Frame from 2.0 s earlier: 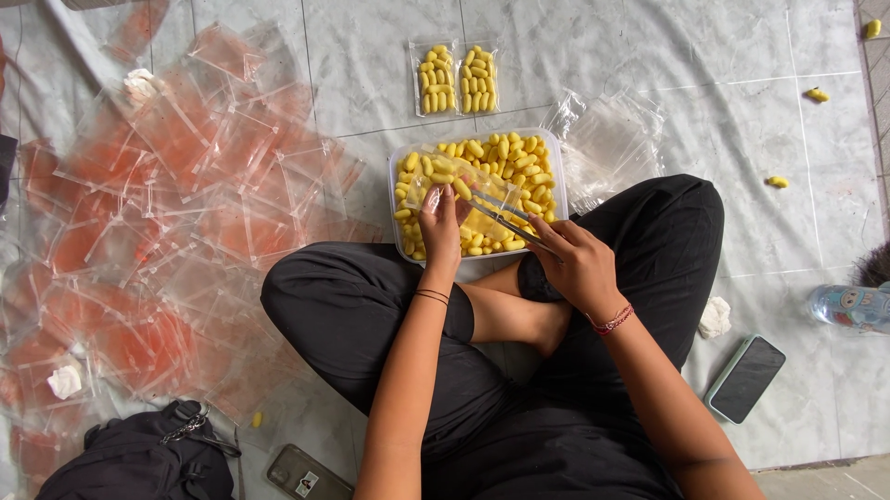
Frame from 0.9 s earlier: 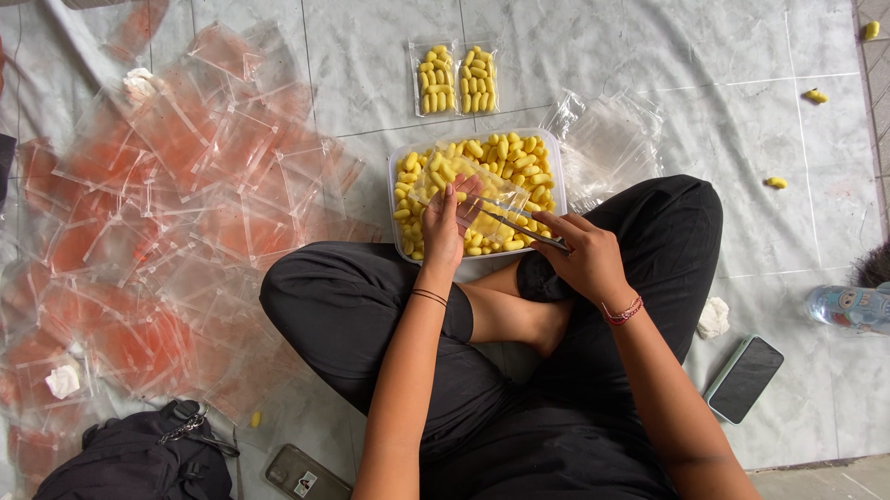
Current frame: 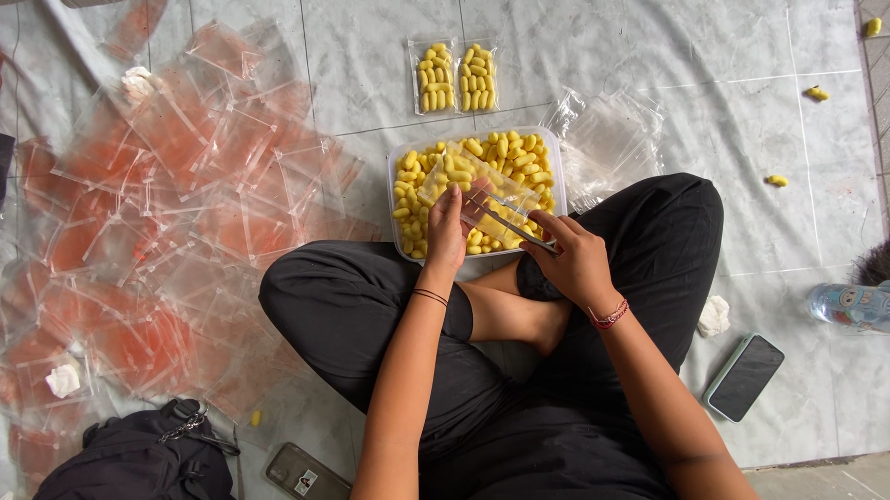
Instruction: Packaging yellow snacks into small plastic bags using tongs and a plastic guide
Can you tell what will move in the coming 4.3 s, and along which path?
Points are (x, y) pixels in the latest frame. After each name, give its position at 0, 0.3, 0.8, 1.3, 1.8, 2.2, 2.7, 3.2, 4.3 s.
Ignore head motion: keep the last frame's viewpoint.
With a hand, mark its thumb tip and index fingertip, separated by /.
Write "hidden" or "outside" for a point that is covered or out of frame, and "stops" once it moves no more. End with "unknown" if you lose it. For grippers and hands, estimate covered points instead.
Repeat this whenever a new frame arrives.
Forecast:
metal tongs: (512, 221) (519, 224) (513, 222) (509, 216) (504, 213) (501, 217) (504, 212) (502, 219) (543, 229)
left hand: (458, 184)/(470, 179) (439, 183)/(455, 178) (441, 184)/(457, 178) (440, 184)/(449, 174) (453, 185)/(453, 174) (438, 181)/(453, 177) (457, 185)/(455, 170) (454, 180)/(454, 176) (429, 180)/(437, 175)
right hand: (529, 244)/(530, 214) (535, 243)/(536, 211) (524, 243)/(527, 212) (514, 243)/(523, 213) (508, 240)/(517, 211) (507, 242)/(517, 218) (509, 239)/(517, 214) (510, 246)/(519, 219) (546, 248)/(553, 222)

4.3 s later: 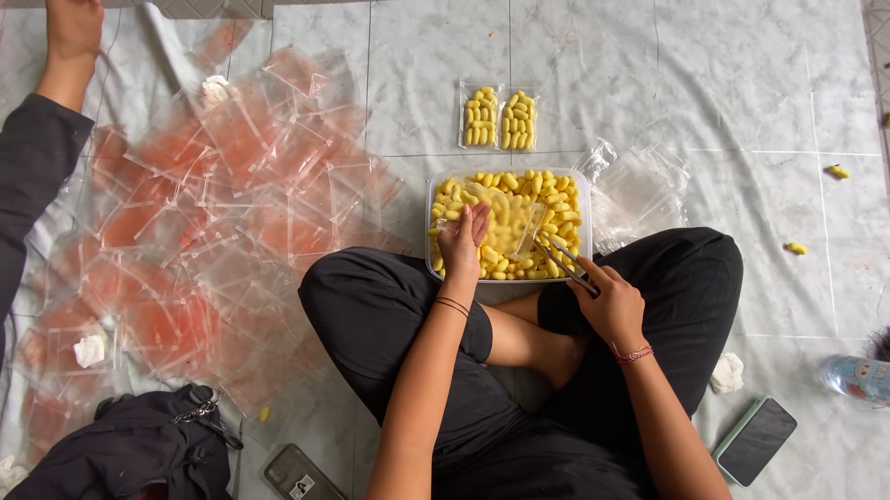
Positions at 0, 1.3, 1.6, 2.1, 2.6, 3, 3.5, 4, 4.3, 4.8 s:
metal tongs: (567, 264) (582, 245) (580, 249) (563, 256) (564, 253) (746, 308) (756, 255) (571, 218) (574, 217) (566, 248)
small clear plastic bag with yellow snacks: (494, 219) (477, 215) (477, 215) (484, 213) (501, 216) (483, 212) stops
left hand: (466, 205)/(473, 202) (449, 206)/(456, 204) (450, 206)/(458, 205) (458, 206)/(465, 204) (477, 209)/(481, 206) (456, 208)/(466, 202) (448, 208)/(458, 201) stops
right hand: (569, 283)/(578, 258) (589, 266)/(597, 240) (594, 279)/(592, 259) (568, 284)/(576, 258) (568, 277)/(573, 248) (757, 343)/(740, 290) (797, 253)/(755, 210) (569, 244)/(584, 215) (576, 242)/(591, 221) (582, 270)/(586, 253)

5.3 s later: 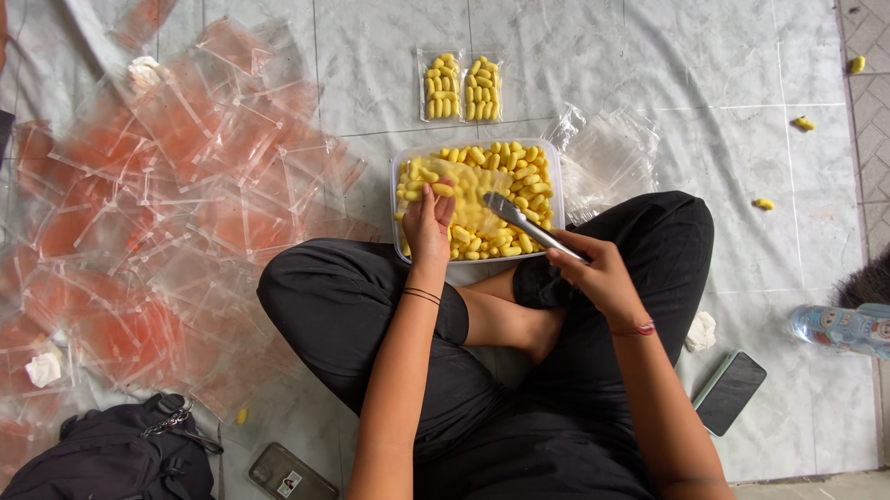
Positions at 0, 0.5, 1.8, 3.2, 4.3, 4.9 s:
metal tongs: (531, 229) (518, 221) (527, 222) (582, 226) (598, 228) (576, 228)
small clear plastic bag with yellow snacks: (453, 192) (470, 196) (480, 196) (452, 187) (466, 194) (472, 197)
left hand: (426, 183)/(430, 179) (443, 187)/(445, 185) (465, 200)/(457, 192) (440, 188)/(426, 184) (452, 196)/(439, 180) (460, 195)/(448, 191)
right hand: (548, 254)/(554, 233) (540, 251)/(547, 218) (556, 250)/(557, 218) (592, 249)/(595, 219) (616, 252)/(611, 222) (590, 252)/(591, 219)

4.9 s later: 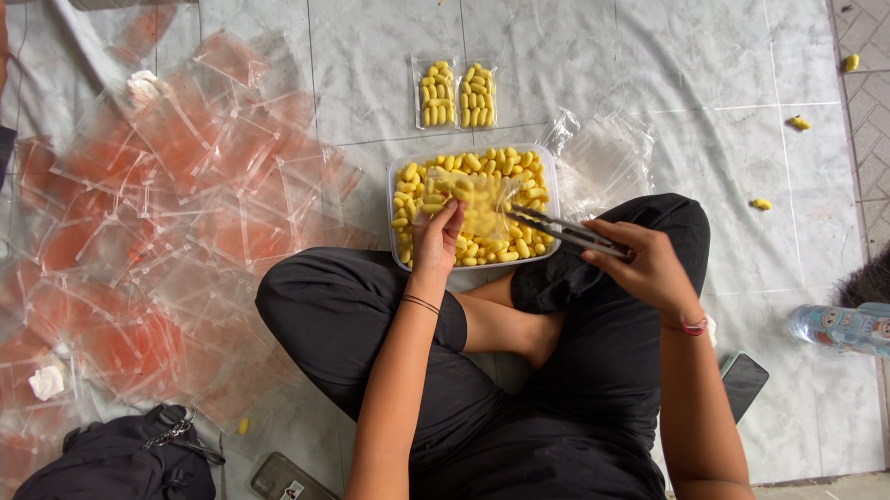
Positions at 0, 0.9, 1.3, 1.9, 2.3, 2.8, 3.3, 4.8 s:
metal tongs: (570, 232) (544, 233) (526, 228) (521, 234) (523, 227) (541, 222) (523, 217) (541, 224)
small clear plastic bag with yellow snacks: (467, 201) (468, 202) (479, 200) (476, 200) (474, 200) (446, 190) (429, 187) (485, 199)
left hand: (456, 200)/(443, 196) (459, 203)/(448, 196) (468, 205)/(456, 195) (467, 208)/(455, 199) (465, 204)/(460, 201) (434, 195)/(430, 194) (417, 193)/(411, 189) (478, 206)/(469, 201)
right hand: (584, 255)/(585, 222) (566, 257)/(567, 226) (549, 251)/(548, 222) (535, 257)/(538, 229) (532, 248)/(540, 224) (549, 248)/(558, 222) (535, 236)/(535, 210) (561, 245)/(556, 211)

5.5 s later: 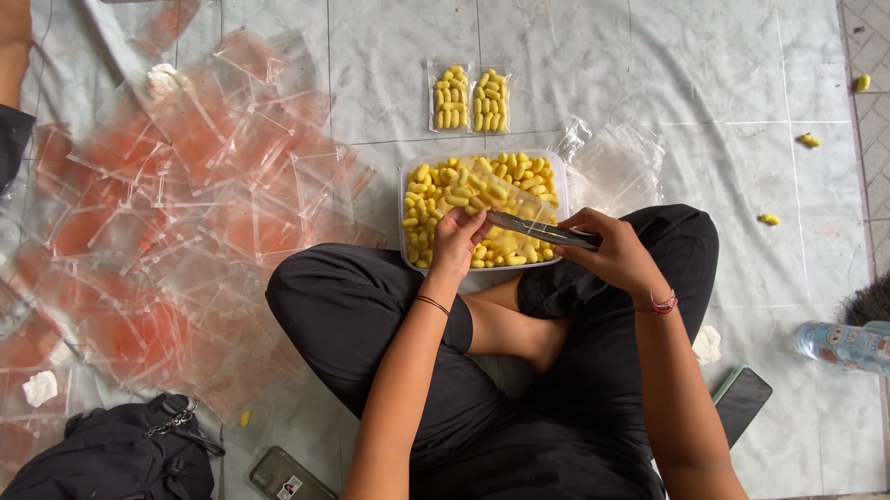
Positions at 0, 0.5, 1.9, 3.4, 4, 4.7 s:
small clear plastic bag with yellow snacks: (496, 201) (491, 197) (490, 197) (474, 192) stops
left hand: (487, 208)/(480, 206) (476, 205)/(469, 204) (478, 204)/(472, 199) (463, 200)/(457, 195) (472, 203)/(466, 198) (474, 206)/(461, 200)

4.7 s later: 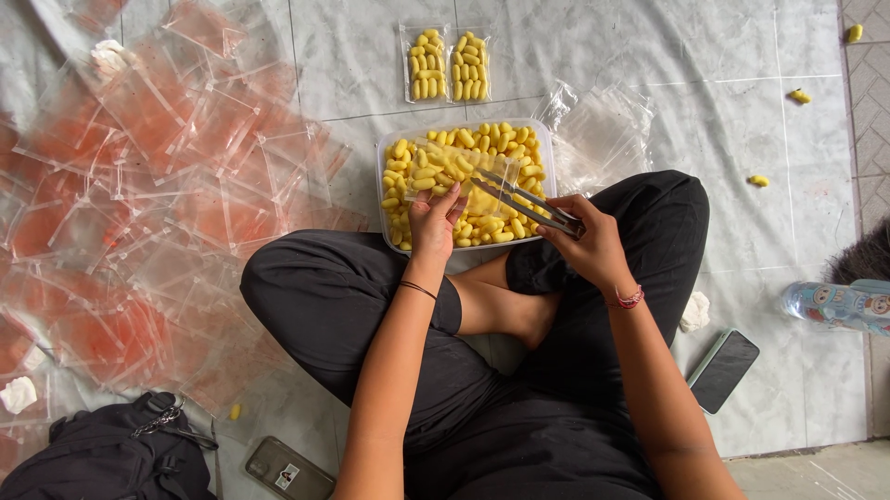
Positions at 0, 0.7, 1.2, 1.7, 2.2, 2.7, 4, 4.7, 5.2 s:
metal tongs: (528, 203) (558, 214) (536, 208) (579, 177) (505, 196) (495, 183) (535, 196) (540, 186) (529, 196)
small clear plastic bag with yellow snacks: (462, 174) (432, 170) (434, 169) (455, 171) (443, 166) (441, 168) (437, 163) (427, 166) (456, 172)
left hand: (458, 183)/(444, 177) (427, 176)/(412, 175) (428, 176)/(413, 176) (449, 180)/(438, 178) (434, 176)/(429, 177) (432, 175)/(431, 180) (425, 172)/(416, 173) (417, 173)/(407, 177) (456, 179)/(441, 178)
right hand: (536, 228)/(547, 200) (564, 233)/(573, 209) (541, 224)/(551, 205) (584, 210)/(587, 202) (511, 233)/(516, 224) (498, 224)/(510, 208) (538, 221)/(552, 190) (559, 213)/(557, 191) (549, 218)/(544, 200)

